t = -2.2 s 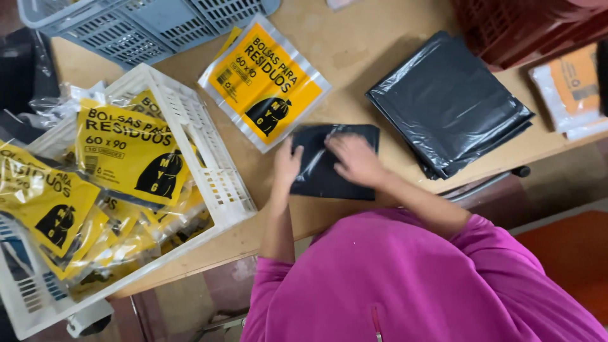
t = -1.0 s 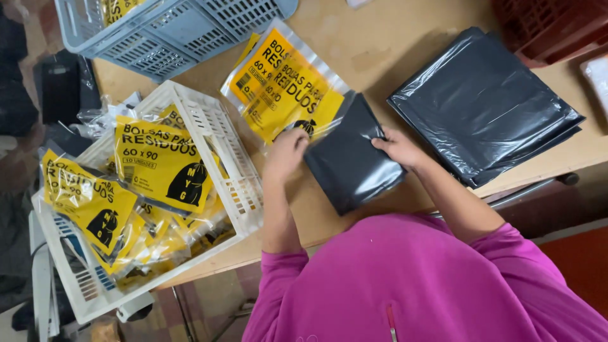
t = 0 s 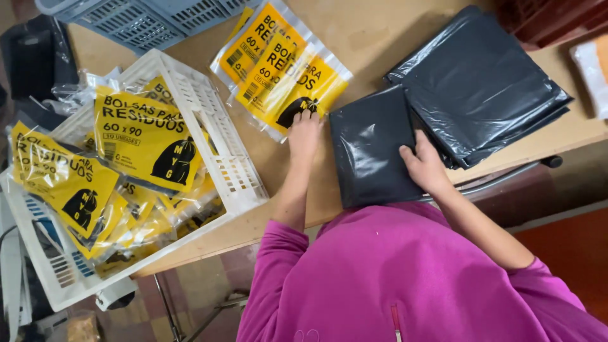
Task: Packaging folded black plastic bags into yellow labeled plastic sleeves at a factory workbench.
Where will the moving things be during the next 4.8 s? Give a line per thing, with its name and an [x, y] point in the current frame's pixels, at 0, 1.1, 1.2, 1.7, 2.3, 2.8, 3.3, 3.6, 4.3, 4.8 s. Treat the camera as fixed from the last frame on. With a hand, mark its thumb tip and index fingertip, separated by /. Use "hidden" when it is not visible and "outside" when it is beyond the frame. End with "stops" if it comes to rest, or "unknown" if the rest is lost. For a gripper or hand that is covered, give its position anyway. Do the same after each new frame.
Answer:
folded black plastic bags: [374, 147] [352, 164] [349, 162] [347, 159] [339, 187] [270, 226] hidden hidden hidden hidden
yellow labeled plastic sleeve: [295, 84] [298, 84] [311, 85] [309, 79] [336, 172] [262, 202] [26, 186] [84, 181] stops
folded black plastic bags: hidden hidden hidden hidden hidden hidden [503, 84] [503, 88] [365, 158] [371, 160]
yellow labeled plastic sleeve: [258, 49] [258, 49] [258, 49] [258, 49] [258, 49] [258, 49] [258, 49] [258, 49] [258, 49] [292, 71]
left hand: [323, 123]/[314, 120] [335, 127]/[323, 119] [332, 126]/[328, 123] [298, 142]/[289, 141] [328, 221]/[315, 206] [202, 221]/[188, 209] [113, 213]/[111, 212] [292, 261]/[293, 250] [348, 139]/[339, 131] [313, 112]/[308, 106]
right hand: [398, 151]/[406, 130] [369, 156]/[374, 146] [358, 152]/[361, 139] [361, 97]/[367, 98] [400, 178]/[404, 192] [381, 204]/[378, 201] [464, 126]/[479, 116] [469, 124]/[470, 124] [383, 148]/[397, 121] [391, 159]/[396, 157]

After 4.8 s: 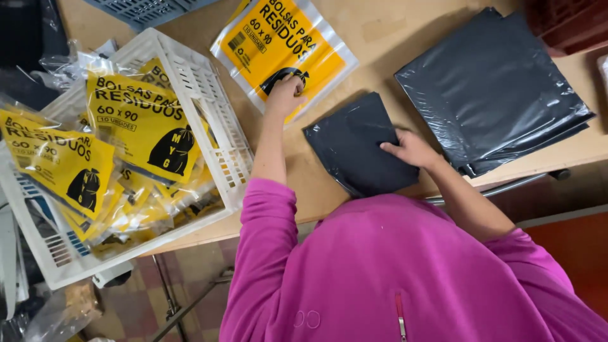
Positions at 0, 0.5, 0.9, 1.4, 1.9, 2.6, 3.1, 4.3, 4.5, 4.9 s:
folded black plastic bags: [361, 147] [357, 138] [361, 118] [366, 119] [371, 138] [341, 155] [331, 155] hidden hidden hidden
yellow labeled plastic sleeve: [283, 51] [286, 52] [283, 72] [280, 58] [292, 69] [301, 74] [293, 80] [144, 153] [83, 163] [151, 151]
folded black plastic bags: hidden hidden hidden hidden hidden hidden hidden [448, 119] [448, 119] [515, 110]
left hand: [304, 96]/[300, 89] [294, 85]/[296, 89] [311, 148]/[308, 118] [295, 108]/[289, 102] [317, 112]/[310, 110] [313, 127]/[310, 126] [281, 145]/[272, 136] outside [80, 209]/[75, 204] [331, 184]/[335, 171]
right hand: [380, 147]/[386, 144] [382, 136]/[377, 137] [390, 116]/[386, 106] [396, 114]/[395, 107] [398, 132]/[394, 126] [352, 135]/[351, 124] [347, 93]/[347, 94] [404, 146]/[408, 127] [425, 147]/[429, 122] [429, 148]/[437, 149]

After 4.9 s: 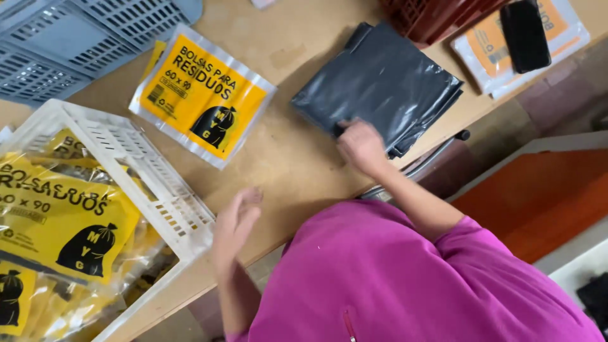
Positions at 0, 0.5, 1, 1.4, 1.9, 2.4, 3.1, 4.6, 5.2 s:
folded black plastic bags: [372, 93] [295, 162] [299, 160] [292, 159] [293, 138] [323, 149] [308, 163] [271, 178] [271, 178]
yellow labeled plastic sleeve: [203, 95] [203, 95] [193, 94] [193, 104] [197, 121] [199, 119] [177, 138] [184, 129] [204, 170]
left hand: [255, 202]/[256, 189] [263, 150]/[262, 142] [226, 127]/[221, 127] [225, 140]/[227, 139] [244, 174]/[228, 149] [235, 144]/[229, 148] [219, 149]/[226, 145] [208, 183]/[194, 178] [243, 224]/[243, 215]
right hand: [333, 142]/[340, 141] [301, 150]/[303, 121] [323, 155]/[321, 148] [321, 144]/[314, 139] [316, 122]/[318, 110] [350, 134]/[344, 119] [333, 154]/[326, 140] [258, 111]/[264, 106] [294, 143]/[292, 133]

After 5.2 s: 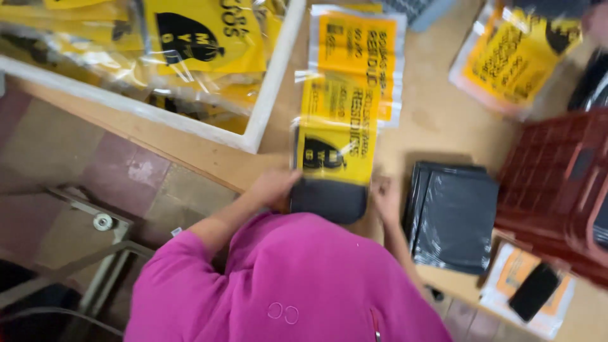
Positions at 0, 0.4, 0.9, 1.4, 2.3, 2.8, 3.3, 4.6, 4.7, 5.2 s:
yellow labeled plastic sleeve: [337, 128] [363, 177] [394, 170] [288, 113] outside outside [151, 11] stops
folded black plastic bags: [456, 219] [456, 219] [456, 219] [456, 219] [456, 219] [456, 219] [491, 265] [381, 199] [380, 201] [400, 210]
left hand: [291, 179]/[299, 175] [338, 229]/[344, 187] [301, 164]/[300, 149] [231, 149]/[234, 114] outside/[23, 7] outside [278, 139]/[289, 127] [375, 173]/[369, 150] [376, 167]/[369, 152] [416, 184]/[410, 180]
right hand: [375, 189]/[380, 183] [405, 208]/[412, 197] [387, 250]/[376, 247] [314, 102]/[320, 88] outside [428, 148]/[452, 130] [457, 258]/[475, 254] [371, 257]/[386, 232] [378, 256]/[386, 234] [416, 206]/[442, 192]

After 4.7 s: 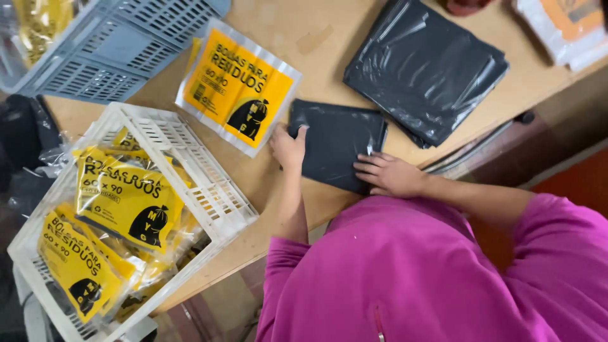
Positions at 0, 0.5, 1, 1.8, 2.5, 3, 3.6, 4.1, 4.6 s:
folded black plastic bags: [336, 145] [339, 144] [344, 139] [335, 114] [372, 144] [351, 155] [349, 147] [338, 150] [328, 162]
yellow labeled plastic sleeve: [238, 86] [238, 86] [244, 57] [247, 96] [252, 110] [258, 106] [256, 106] [252, 104] [266, 94]
left hand: [304, 129]/[290, 127] [318, 120]/[315, 120] [276, 98]/[273, 97] [282, 144]/[275, 122] [292, 129]/[293, 127] [301, 127]/[295, 125] [294, 133]/[290, 133] [287, 132]/[282, 133] [292, 139]/[290, 130]
right hand: [368, 191]/[355, 170] [348, 125]/[352, 90] [361, 132]/[372, 132] [363, 100]/[359, 88] [406, 134]/[404, 119] [380, 141]/[379, 124] [378, 135]/[377, 118] [361, 137]/[360, 125] [329, 101]/[337, 87]

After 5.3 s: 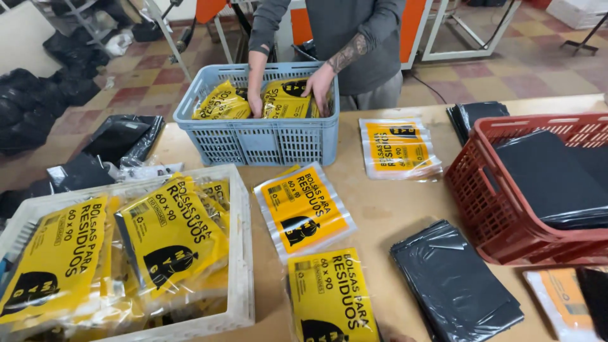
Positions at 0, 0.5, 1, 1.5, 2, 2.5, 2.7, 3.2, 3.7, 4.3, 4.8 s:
yellow labeled plastic sleeve: [308, 285] [323, 320] [143, 206] [167, 223] [170, 218] stops
folded black plastic bags: [456, 283] [456, 283] [456, 283] [439, 295] [335, 303] [326, 329] [325, 333] outside [331, 328] [320, 306] [335, 297]
yellow labeled plastic sleeve: [304, 209] [304, 209] [304, 209] [304, 209] [304, 209] [304, 209] [304, 209] [285, 243] [289, 229] [286, 240] [274, 240]

